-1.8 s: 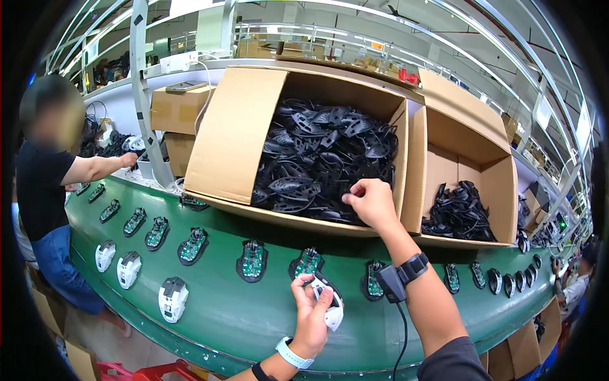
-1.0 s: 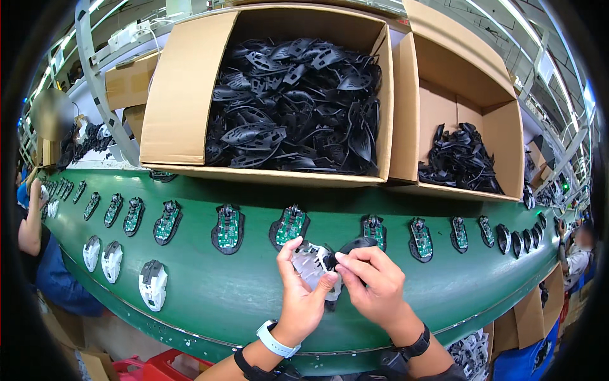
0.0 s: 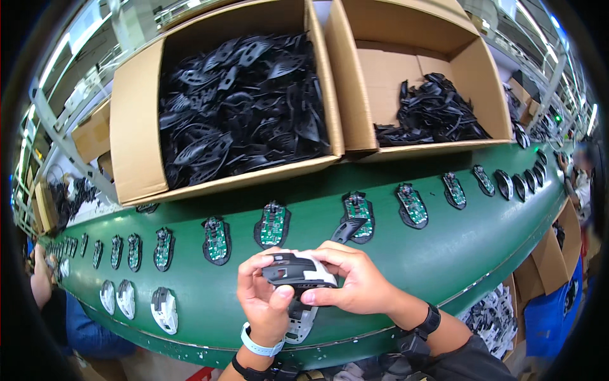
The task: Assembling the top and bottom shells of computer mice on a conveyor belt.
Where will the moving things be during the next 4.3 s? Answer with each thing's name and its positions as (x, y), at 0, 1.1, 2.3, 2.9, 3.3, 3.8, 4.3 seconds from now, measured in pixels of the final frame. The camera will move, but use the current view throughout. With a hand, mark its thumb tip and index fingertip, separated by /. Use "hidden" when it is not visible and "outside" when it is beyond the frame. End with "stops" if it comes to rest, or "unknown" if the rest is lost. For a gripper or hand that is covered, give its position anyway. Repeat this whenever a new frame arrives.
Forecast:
white and black mouse top shell: (299, 270) (299, 279) (304, 276) (335, 256) (333, 273) (330, 286) (425, 243)
black slotted mouse side panel: (306, 284) (295, 300) (280, 267) (294, 257) (308, 247) (303, 259) hidden
black curved mouse side panel: hidden hidden (332, 266) (354, 268) (339, 297) (310, 310) hidden
left hand: (290, 289)/(266, 254) (251, 271)/(268, 246) (295, 278)/(301, 251) (323, 305)/(313, 258) (297, 296)/(295, 272) (285, 301)/(289, 275) (349, 306)/(355, 298)
right hand: (304, 299)/(298, 259) (365, 200)/(367, 188) (339, 285)/(335, 263) (339, 290)/(334, 257) (327, 311)/(355, 224) (319, 318)/(345, 257) (403, 258)/(422, 219)

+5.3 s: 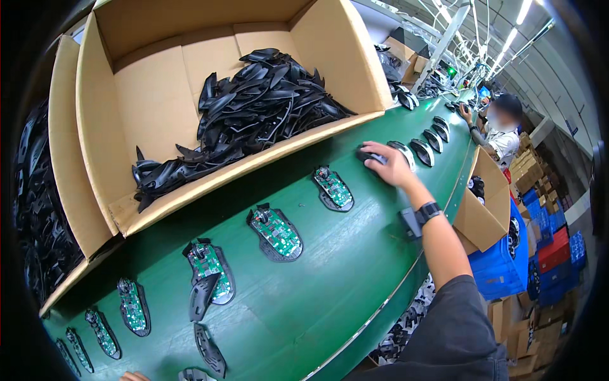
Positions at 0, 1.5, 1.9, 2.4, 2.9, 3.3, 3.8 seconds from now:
white and black mouse top shell: (372, 156) (385, 151) stops
white and black mouse top shell: (195, 375) (230, 362) outside outside outside outside (189, 376)
black slotted mouse side panel: (209, 350) (247, 363) outside outside outside outside outside
left hand: outside outside/(211, 379) outside outside outside outside outside/(140, 364)
right hand: (369, 165)/(365, 150) (251, 370)/(246, 335) outside outside outside outside outside/(182, 380)

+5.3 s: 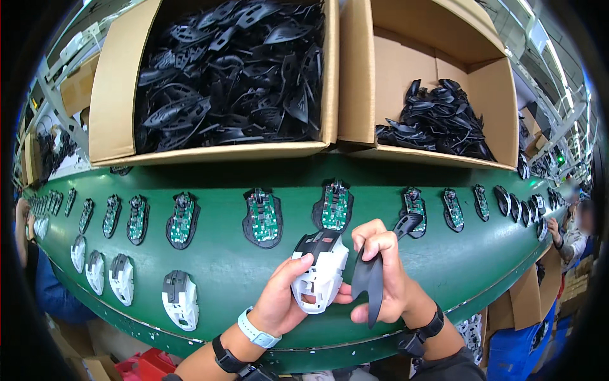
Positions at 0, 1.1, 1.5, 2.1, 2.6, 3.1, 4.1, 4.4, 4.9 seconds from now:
white and black mouse top shell: (319, 270) (327, 264) (317, 278) (399, 253) (485, 238) (483, 200) stops
black curved mouse side panel: (368, 283) (341, 289) hidden hidden hidden hidden hidden hidden hidden
left hand: (302, 255)/(332, 253) (312, 292)/(309, 247) (281, 290)/(291, 258) (344, 293)/(342, 282) (336, 295)/(340, 291) (318, 287)/(319, 282) (319, 293)/(319, 287) (324, 289)/(324, 284) (319, 293)/(319, 287)
right hand: (343, 314)/(364, 256) (327, 297)/(360, 221) (323, 310)/(359, 244) (394, 268)/(407, 238) (483, 241)/(492, 229) (484, 199)/(486, 189) stops

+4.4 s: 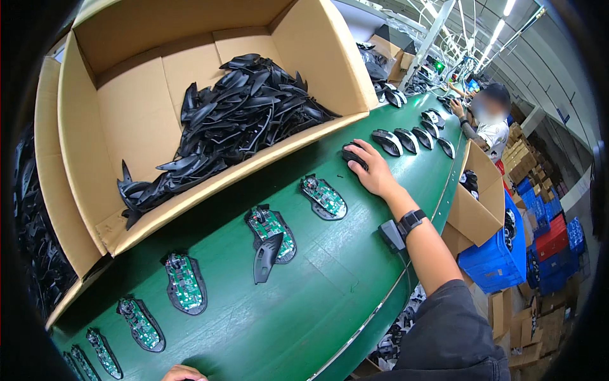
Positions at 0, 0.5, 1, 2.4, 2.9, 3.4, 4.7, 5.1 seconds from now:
white and black mouse top shell: (355, 156) (359, 160) (377, 157) (386, 155) stops
mouse base with green circuit board: (354, 165) (359, 168) (375, 165) hidden hidden hidden hidden hidden
left hand: (209, 373)/(204, 371) (207, 379)/(200, 377) outside (197, 380)/(192, 376) (191, 374)/(187, 370) outside/(210, 379) outside outside
right hand: (352, 165)/(349, 150) (356, 159)/(352, 146) (372, 162)/(367, 148) (354, 168)/(352, 158) (351, 164)/(349, 163) (380, 203)/(381, 188) (150, 269)/(151, 262) (145, 239)/(144, 231)

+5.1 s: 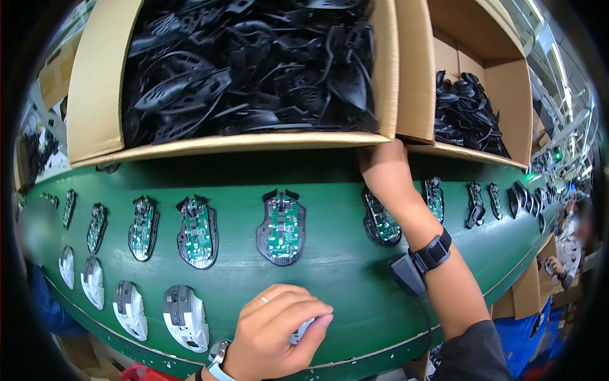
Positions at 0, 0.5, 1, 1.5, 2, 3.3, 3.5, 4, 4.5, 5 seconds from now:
white and black mouse top shell: hidden hidden hidden (517, 335) (488, 317) (511, 197) (517, 200) (520, 195) (512, 193) (510, 194)
left hand: (317, 319)/(316, 312) (320, 315)/(322, 311) (371, 313)/(374, 312) (330, 313)/(329, 307) (284, 293)/(281, 285) (248, 278)/(247, 272) (244, 281)/(242, 275) (253, 285)/(253, 280) (237, 282)/(236, 276) (238, 281)/(237, 276)
right hand: (366, 149)/(367, 143) (338, 169)/(336, 148) (311, 155)/(321, 119) (355, 203)/(371, 164) (476, 322)/(489, 311) (496, 202)/(515, 187) (497, 206)/(517, 190) (507, 200)/(509, 189) (499, 197)/(500, 186) (497, 198)/(499, 185)

